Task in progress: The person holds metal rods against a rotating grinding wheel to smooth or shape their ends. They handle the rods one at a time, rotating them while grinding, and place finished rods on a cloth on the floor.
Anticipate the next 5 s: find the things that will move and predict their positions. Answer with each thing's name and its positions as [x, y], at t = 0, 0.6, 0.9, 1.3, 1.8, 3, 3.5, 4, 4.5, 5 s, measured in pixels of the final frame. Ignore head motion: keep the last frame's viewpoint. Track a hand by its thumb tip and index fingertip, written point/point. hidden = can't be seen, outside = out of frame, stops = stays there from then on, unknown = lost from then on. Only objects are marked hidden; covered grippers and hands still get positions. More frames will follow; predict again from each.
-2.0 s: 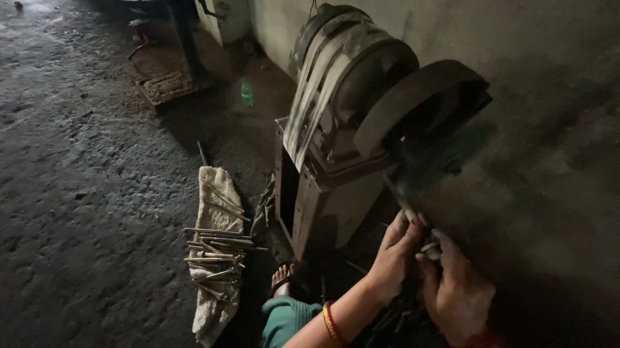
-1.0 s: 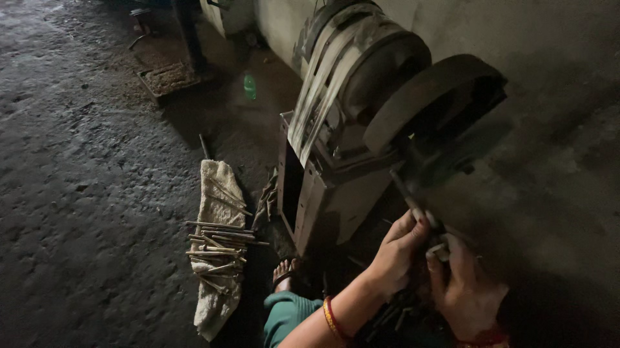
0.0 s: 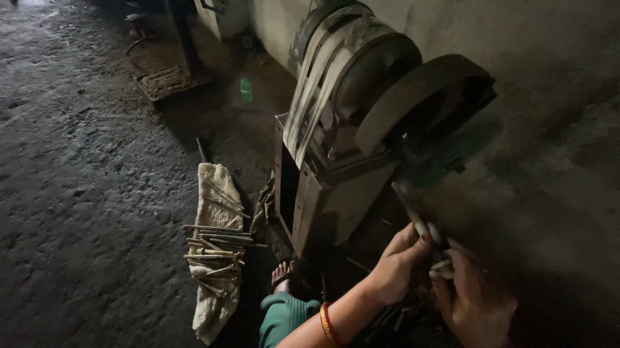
left hand: [428, 231]/[441, 234] [431, 238]/[446, 235] [417, 224]/[428, 229] [422, 225]/[438, 220] [424, 233]/[437, 224] [423, 221]/[433, 224] [433, 232]/[453, 226] [436, 236]/[448, 235] [430, 237]/[447, 228] [436, 233]/[453, 219]
right hand: [436, 266]/[450, 249] [444, 271]/[460, 249] [439, 255]/[449, 245] [442, 254]/[452, 247] [447, 263]/[463, 247] [433, 257]/[460, 238] [437, 263]/[463, 248] [439, 271]/[467, 242] [437, 266]/[467, 239] [447, 262]/[466, 249]

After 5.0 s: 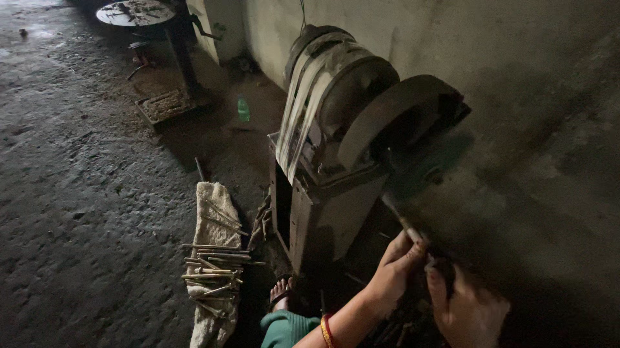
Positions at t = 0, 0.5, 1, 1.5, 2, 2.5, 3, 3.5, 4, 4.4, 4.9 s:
metal rod: [411, 233] [410, 233] [412, 233] [410, 233] [414, 234] [415, 234] [406, 230] [405, 223] stops
left hand: [421, 240]/[437, 226] [418, 239]/[434, 228] [421, 244]/[434, 233] [423, 244]/[434, 235] [427, 248]/[439, 239] [434, 249]/[442, 239] [423, 246]/[437, 234] [414, 229]/[427, 224] [414, 232]/[432, 225] [413, 230]/[427, 227] [409, 227]/[422, 224]
right hand: [435, 268]/[453, 255] [430, 269]/[449, 254] [436, 272]/[458, 254] [441, 272]/[453, 273] [432, 278]/[454, 260] [447, 271]/[448, 264] [429, 276]/[447, 255] [421, 257]/[438, 251] [423, 256]/[441, 252] [419, 258]/[438, 248] [413, 260]/[438, 243]

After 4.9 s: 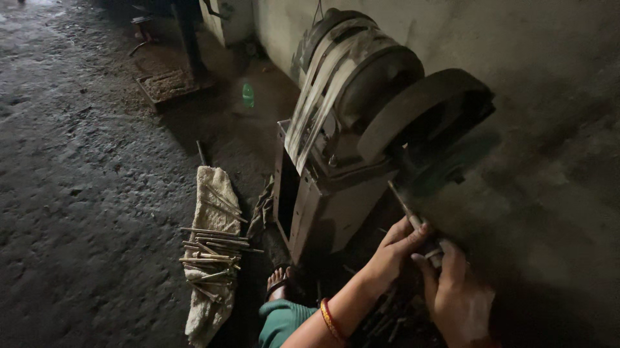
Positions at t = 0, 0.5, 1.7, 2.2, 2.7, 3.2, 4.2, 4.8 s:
metal rod: [414, 219] [413, 218] [416, 220] [415, 220] [421, 227] [424, 261] [399, 221] [414, 222]
left hand: [420, 225]/[433, 223] [420, 226]/[435, 219] [427, 223]/[440, 229] [428, 227]/[440, 227] [430, 243]/[440, 242] [414, 289]/[422, 281] [409, 234]/[417, 235] [432, 230]/[446, 227]
right hand: [420, 259]/[447, 243] [423, 257]/[445, 243] [428, 259]/[448, 241] [426, 262]/[441, 241] [434, 279]/[446, 255] [456, 265]/[457, 272] [416, 251]/[439, 240] [457, 255]/[475, 248]

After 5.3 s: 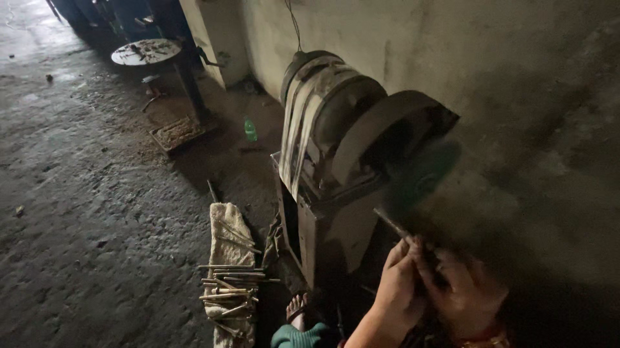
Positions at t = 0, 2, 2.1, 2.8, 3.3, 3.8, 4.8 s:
left hand: [415, 237]/[428, 235] [414, 236]/[419, 233] [414, 236]/[420, 231] [413, 239]/[416, 226] [416, 238]/[418, 233] [410, 243]/[421, 234] [410, 238]/[428, 240]

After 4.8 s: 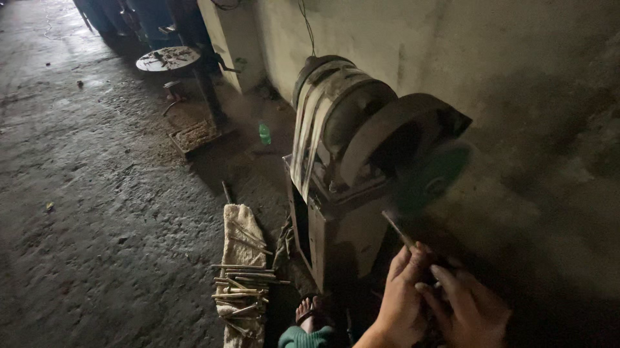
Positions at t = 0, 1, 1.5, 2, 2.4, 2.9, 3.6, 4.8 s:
right hand: [424, 285]/[438, 267] [428, 279]/[433, 250] [426, 281]/[422, 249] [432, 276]/[429, 251] [421, 281]/[428, 257] [433, 276]/[435, 252] [442, 275]/[441, 255] [453, 282]/[444, 259]

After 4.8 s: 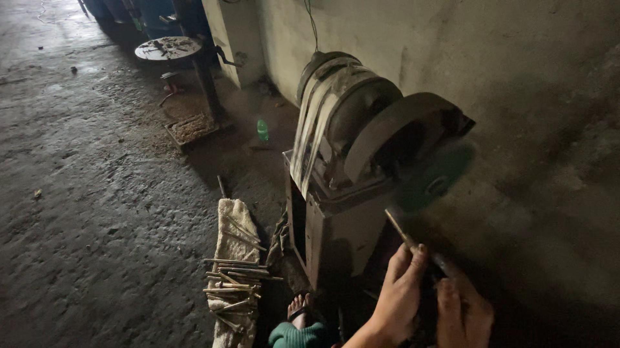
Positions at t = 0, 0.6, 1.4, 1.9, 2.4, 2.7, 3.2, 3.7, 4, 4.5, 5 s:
left hand: [420, 246]/[439, 243] [413, 244]/[434, 240] [414, 245]/[429, 237] [419, 247]/[431, 237] [417, 244]/[428, 236] [421, 241]/[434, 235] [421, 242]/[433, 235] [416, 245]/[429, 233] [417, 244]/[430, 233] [424, 248]/[432, 236] [428, 254]/[439, 244]
right hand: [450, 283]/[442, 260] [453, 275]/[442, 270] [428, 280]/[437, 262] [446, 276]/[443, 262] [427, 283]/[436, 257] [428, 278]/[436, 259] [438, 274]/[440, 260] [427, 279]/[431, 260] [429, 278]/[432, 261] [445, 276]/[443, 266] [439, 291]/[441, 274]

